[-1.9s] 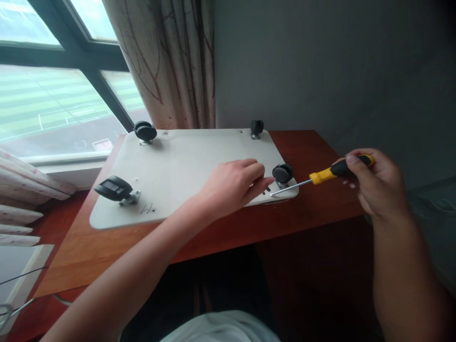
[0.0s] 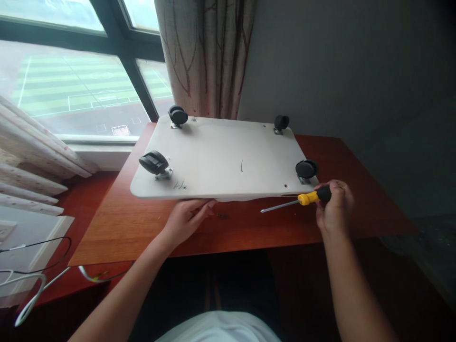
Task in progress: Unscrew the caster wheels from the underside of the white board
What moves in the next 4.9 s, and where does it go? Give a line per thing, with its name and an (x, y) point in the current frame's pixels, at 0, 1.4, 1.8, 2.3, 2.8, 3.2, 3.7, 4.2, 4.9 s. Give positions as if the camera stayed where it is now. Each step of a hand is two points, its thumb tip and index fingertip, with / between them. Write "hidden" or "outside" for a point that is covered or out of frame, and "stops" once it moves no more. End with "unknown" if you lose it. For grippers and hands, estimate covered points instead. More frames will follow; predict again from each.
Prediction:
yellow and black screwdriver: (308, 199) (184, 148) (157, 145) (163, 139) (166, 132) (151, 130) (143, 139) (147, 133) (161, 131)
left hand: (212, 205)/(216, 206) (184, 212)/(180, 192) (182, 210)/(179, 192) (169, 184)/(164, 160) (179, 144)/(145, 87) (188, 139)/(132, 61) (147, 123)/(97, 73) (165, 123)/(120, 70) (180, 147)/(147, 50)
right hand: (333, 184)/(331, 185) (149, 115)/(190, 113) (114, 123)/(119, 102) (116, 114)/(115, 70) (181, 130)/(167, 65) (260, 190)/(254, 176) (261, 198)/(254, 188) stops

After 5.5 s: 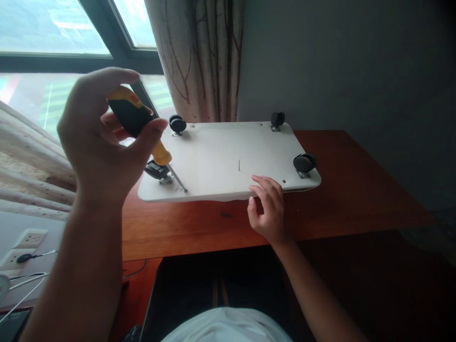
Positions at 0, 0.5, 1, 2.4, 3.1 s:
left hand: (178, 137)/(136, 78) (147, 124)/(130, 89) (162, 136)/(141, 71) (158, 133)/(122, 80) (154, 151)/(123, 74)

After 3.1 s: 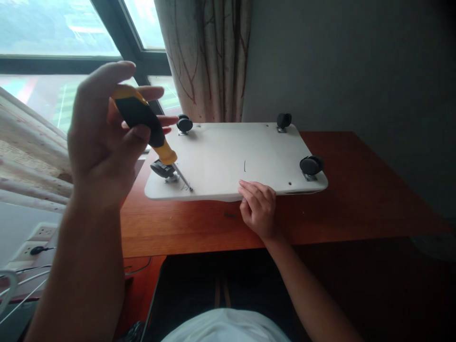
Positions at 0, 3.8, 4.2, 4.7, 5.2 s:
yellow and black screwdriver: (156, 139) (143, 139) (144, 137) (141, 140) (139, 139)
left hand: (164, 150)/(137, 75) (174, 146)/(98, 73) (182, 157)/(98, 72) (174, 156)/(96, 72) (168, 143)/(97, 81)

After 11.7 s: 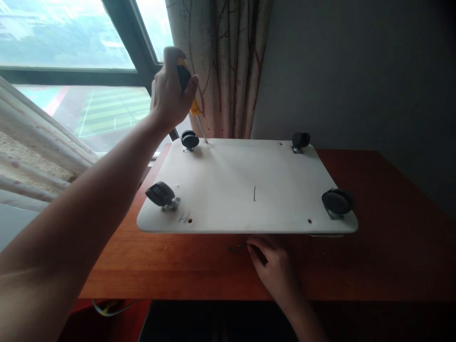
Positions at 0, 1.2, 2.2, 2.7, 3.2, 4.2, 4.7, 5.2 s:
left hand: (195, 83)/(188, 62) (203, 92)/(200, 62) (195, 90)/(190, 64) (198, 87)/(195, 62) (197, 89)/(196, 53) unknown
right hand: (254, 246)/(247, 244) (267, 249)/(273, 224) stops

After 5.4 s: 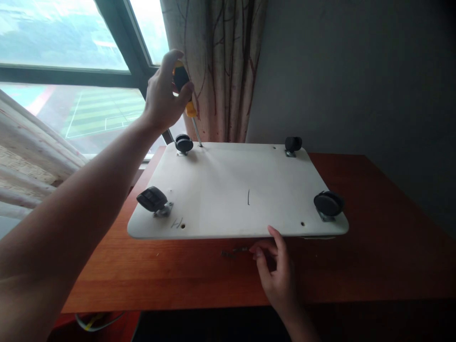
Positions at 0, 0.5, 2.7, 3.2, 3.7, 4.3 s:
left hand: (193, 93)/(188, 58) (192, 89)/(190, 54) (199, 91)/(193, 66) (201, 93)/(196, 62) (198, 93)/(192, 57) (196, 90)/(198, 51)

